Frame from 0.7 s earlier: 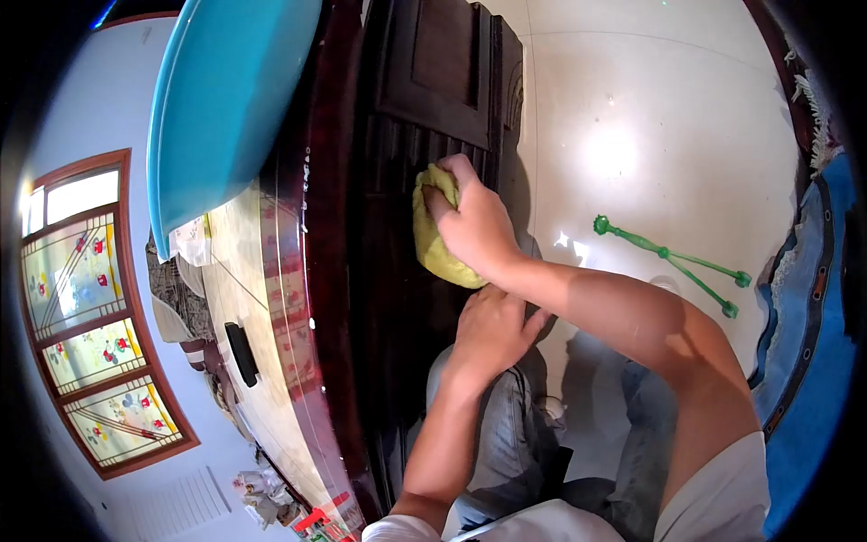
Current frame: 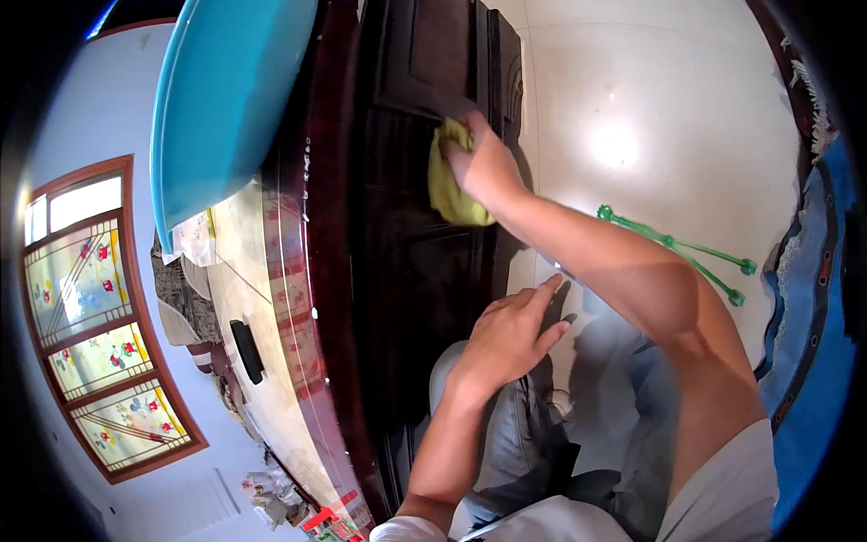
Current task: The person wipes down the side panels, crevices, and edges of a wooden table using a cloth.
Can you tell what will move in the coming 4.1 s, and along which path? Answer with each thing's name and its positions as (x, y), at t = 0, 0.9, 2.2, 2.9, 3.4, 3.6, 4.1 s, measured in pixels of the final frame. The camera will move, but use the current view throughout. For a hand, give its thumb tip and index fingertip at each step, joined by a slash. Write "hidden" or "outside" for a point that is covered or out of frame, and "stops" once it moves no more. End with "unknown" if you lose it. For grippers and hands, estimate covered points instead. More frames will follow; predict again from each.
yellow cleaning cloth: (451, 179) (470, 216) (489, 210) (498, 196) (512, 137) (502, 136) (499, 67)
left hand: (564, 324)/(551, 276) (563, 322)/(553, 274) (558, 317)/(547, 270) (557, 316)/(544, 270) (543, 283)/(528, 242) (535, 254)/(521, 219) (549, 227)/(538, 201)
right hand: (444, 143)/(458, 119) (461, 179)/(472, 155) (484, 177)/(493, 166) (497, 160)/(503, 156) (514, 119)/(535, 109) (500, 142)/(507, 121) (498, 57)/(502, 42)

